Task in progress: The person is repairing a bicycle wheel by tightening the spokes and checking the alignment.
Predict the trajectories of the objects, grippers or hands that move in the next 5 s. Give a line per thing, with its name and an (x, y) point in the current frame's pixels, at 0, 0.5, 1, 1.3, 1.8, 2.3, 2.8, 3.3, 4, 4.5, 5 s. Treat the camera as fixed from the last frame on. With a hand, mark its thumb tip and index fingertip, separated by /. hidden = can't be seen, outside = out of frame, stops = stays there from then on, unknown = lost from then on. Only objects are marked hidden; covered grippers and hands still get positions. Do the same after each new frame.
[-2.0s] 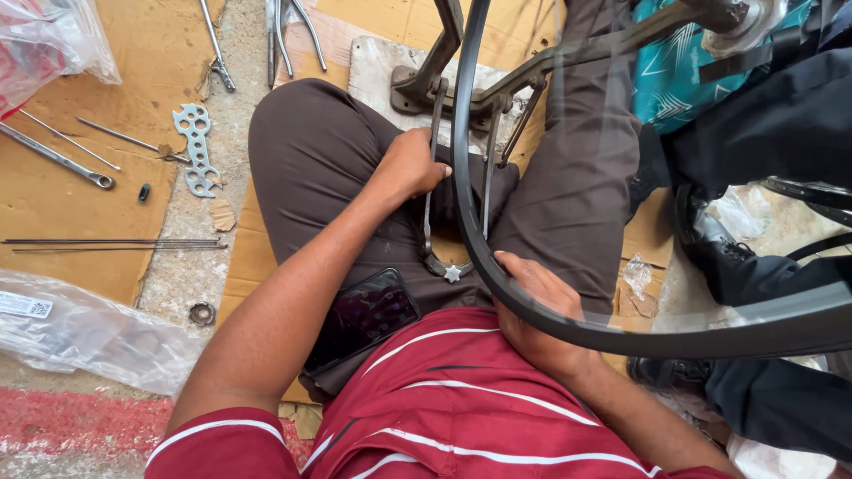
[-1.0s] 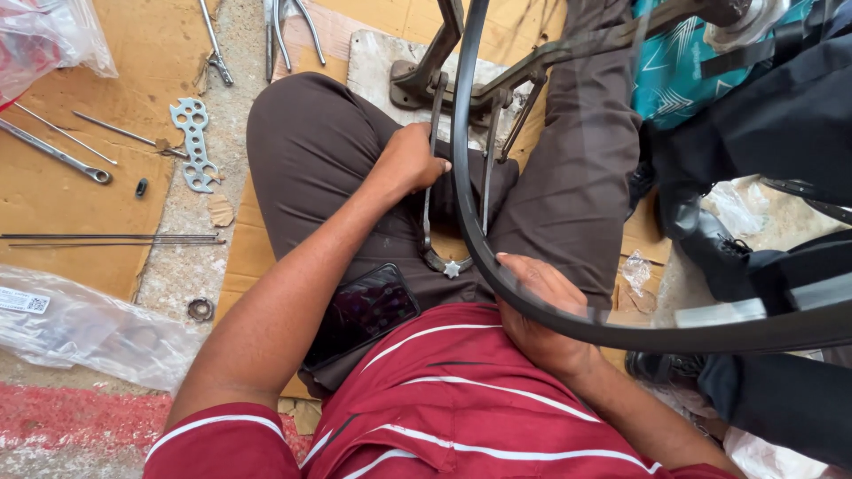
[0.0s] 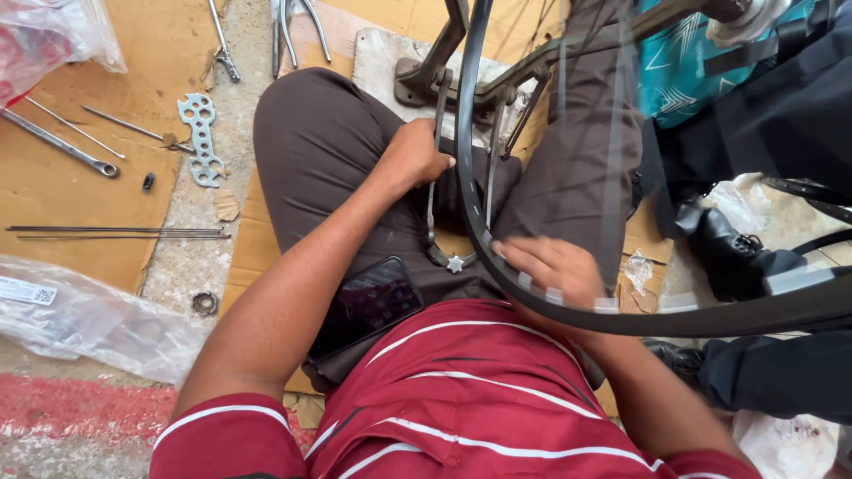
black spoked bicycle wheel: (652, 138) (644, 129) (636, 123) (620, 132) (621, 137) (624, 134) outside outside outside (671, 50) (639, 116)
round silver spoke wrench: hidden hidden hidden (454, 170) (477, 191) (490, 199) (481, 199) (489, 191) hidden hidden hidden
left hand: (452, 160)/(441, 141) (454, 158)/(437, 146) (431, 138)/(423, 117) (457, 191)/(464, 168) (470, 182)/(490, 169) (497, 193)/(499, 171) (486, 210)/(499, 203) (494, 196)/(487, 135) outside outside outside
right hand: (507, 276)/(502, 245) (530, 274)/(534, 265) (518, 170)/(522, 136) (507, 147)/(505, 89) (510, 153)/(506, 94) (510, 161)/(506, 102) (500, 158)/(502, 103) (502, 147)/(491, 108) outside outside (479, 178)/(470, 180)

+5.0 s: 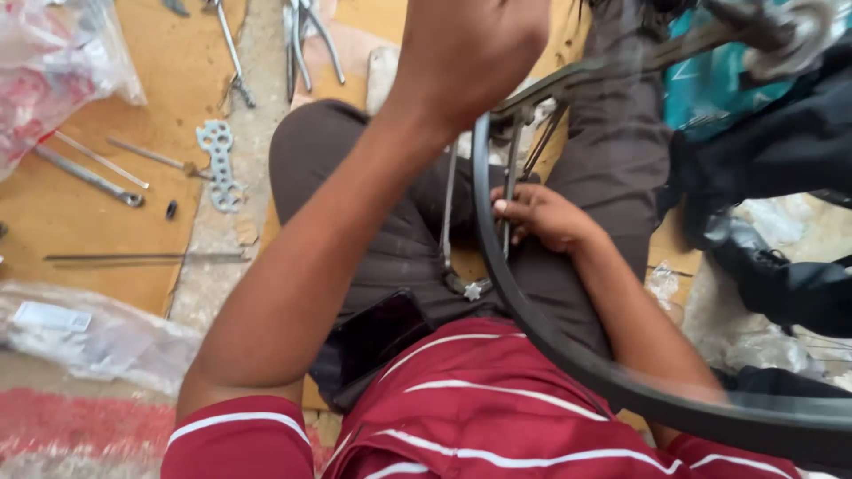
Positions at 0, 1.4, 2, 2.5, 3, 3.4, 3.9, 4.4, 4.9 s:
left hand: outside/(493, 23) (468, 185)/(452, 150) stops
right hand: (496, 205)/(487, 204) (492, 205)/(484, 202) (528, 314)/(518, 276) (528, 309)/(519, 277) (523, 305)/(517, 274) (509, 300)/(516, 268) (504, 296)/(516, 269) (515, 300)/(520, 275) (519, 301)/(521, 276)

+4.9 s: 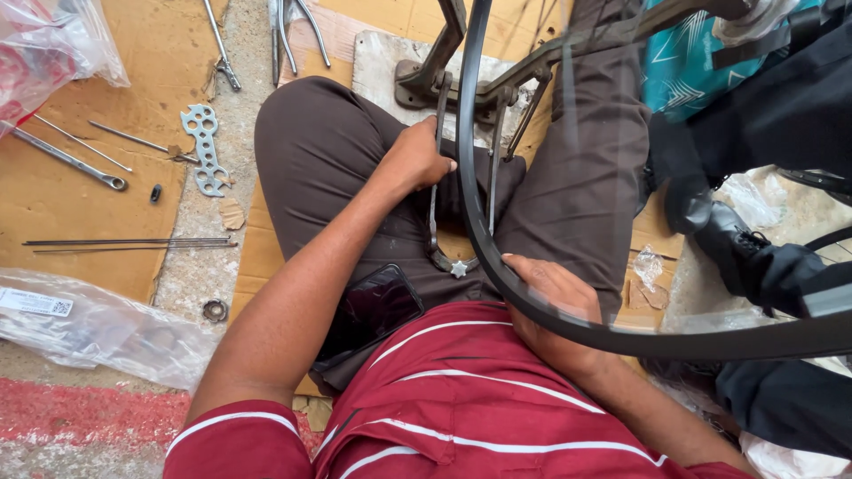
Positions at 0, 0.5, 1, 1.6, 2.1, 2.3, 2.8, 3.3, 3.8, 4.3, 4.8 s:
black spoked bicycle wheel: (659, 146) (656, 146) (643, 148) (627, 153) (623, 139) (609, 138) (614, 142) outside outside outside outside
round silver spoke wrench: hidden hidden hidden hidden hidden (448, 189) (475, 197) (476, 196) (466, 190) (464, 109) (472, 73)
left hand: (454, 165)/(438, 132) (453, 164)/(439, 132) (453, 161)/(439, 128) (450, 157)/(435, 125) (452, 141)/(421, 120) (459, 169)/(463, 160) (468, 194)/(481, 159) (470, 202)/(492, 180) (485, 210)/(466, 178) (462, 104)/(450, 65) outside
right hand: (508, 284)/(509, 259) (502, 286)/(508, 258) (518, 292)/(512, 269) (522, 282)/(526, 275) (517, 154)/(521, 123) (496, 145)/(497, 86) (500, 158)/(496, 99) (497, 149)/(488, 98) (489, 142)/(485, 92) (498, 133)/(454, 133) outside

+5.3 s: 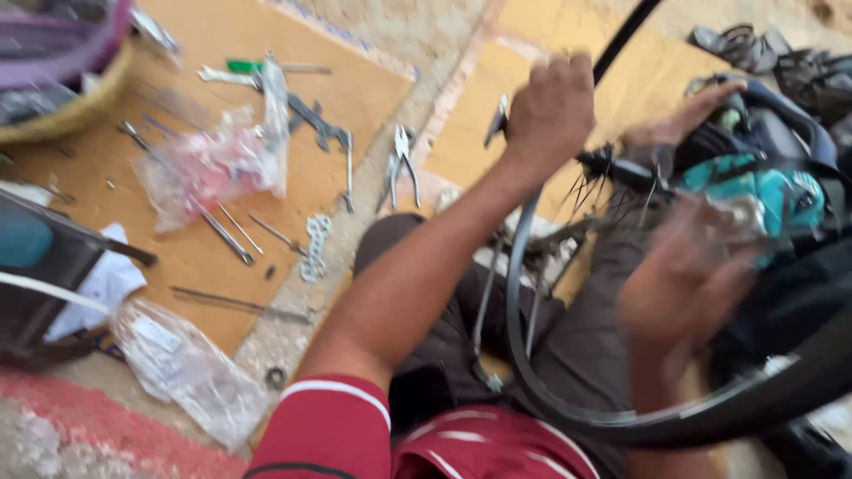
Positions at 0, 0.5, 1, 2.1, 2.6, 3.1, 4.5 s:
black spoked bicycle wheel: (672, 200) (704, 243) (701, 296) (610, 266) (525, 220) stops
round silver spoke wrench: (558, 209) (566, 183) hidden hidden hidden hidden hidden
left hand: (580, 92)/(575, 74) (562, 175)/(570, 168) (517, 302)/(505, 284) (499, 325)/(501, 284) (524, 363)/(534, 338) (529, 362)/(540, 337) (532, 360)/(538, 339)
right hand: (729, 248)/(699, 219) (539, 315)/(531, 310) (541, 314)/(536, 310) (519, 308)/(516, 306) (504, 293)/(504, 294) stops

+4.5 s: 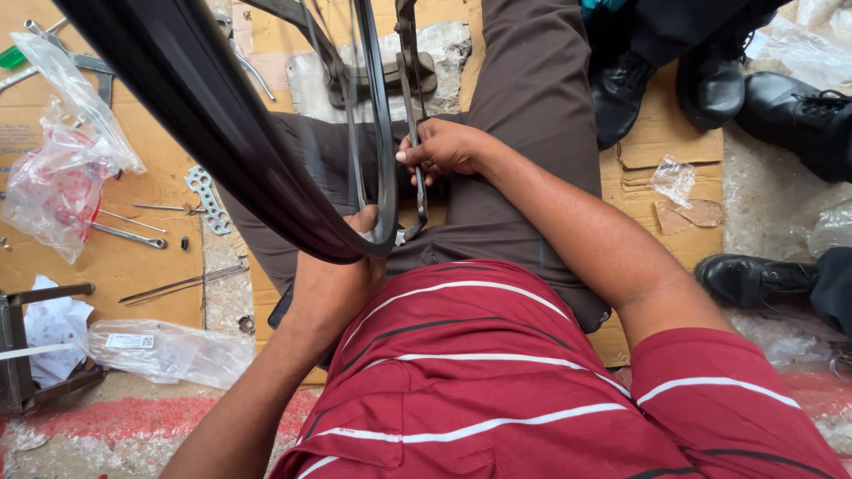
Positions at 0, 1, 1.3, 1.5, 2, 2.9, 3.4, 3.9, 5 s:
black spoked bicycle wheel: (273, 93) (277, 98) (275, 99) (275, 100) (275, 103) (271, 93) (238, 120) (238, 147) (212, 171)
left hand: (378, 236)/(377, 211) (376, 239)/(377, 210) (377, 238)/(376, 209) (374, 238)/(375, 211) (374, 238)/(375, 209) (372, 251)/(372, 206) (370, 270)/(373, 229) (311, 322)/(303, 321) (281, 323)/(286, 304)

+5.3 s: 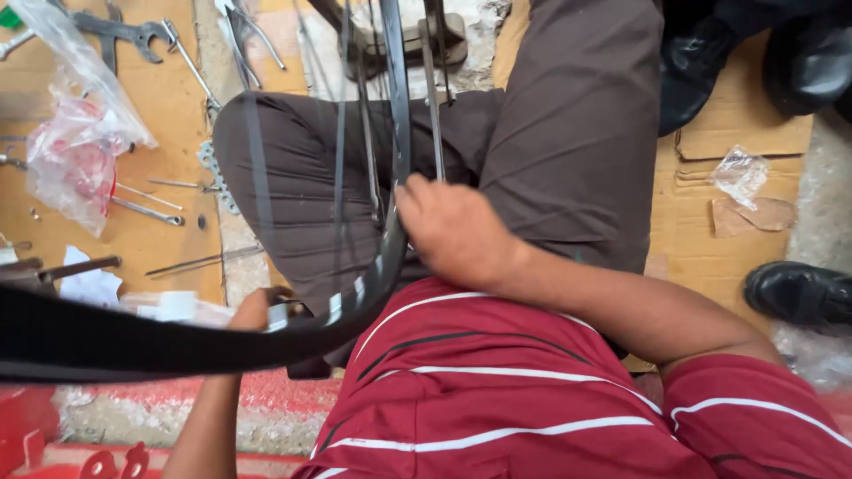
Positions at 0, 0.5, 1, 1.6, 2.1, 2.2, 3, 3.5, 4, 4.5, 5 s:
black spoked bicycle wheel: (213, 160) (213, 178) (216, 192) (226, 186) (221, 172) (215, 165) (219, 186) (225, 198) (224, 209) (224, 213) (215, 133)
round silver spoke wrench: hidden (374, 201) (453, 192) (464, 218) (399, 206) (398, 198) (360, 189) (367, 181) (384, 181) (392, 212) (399, 206)
left hand: (279, 307)/(284, 296) (360, 188)/(372, 176) (379, 216)/(396, 187) (357, 204)/(362, 188) (402, 239)/(406, 185) (397, 225)/(407, 184) (341, 201)/(358, 193) (343, 192)/(362, 182) (375, 196)/(382, 183) (385, 225)/(404, 183) (390, 206)/(384, 190)
right hand: (414, 225)/(404, 188) (403, 195)/(390, 149) (406, 187)/(393, 148) (422, 204)/(419, 174) (428, 228)/(424, 195) (429, 222)/(423, 194) (386, 147)/(371, 140) (391, 132)/(378, 119) (389, 133)/(376, 116) (392, 135)/(379, 117) (404, 128)/(398, 130)

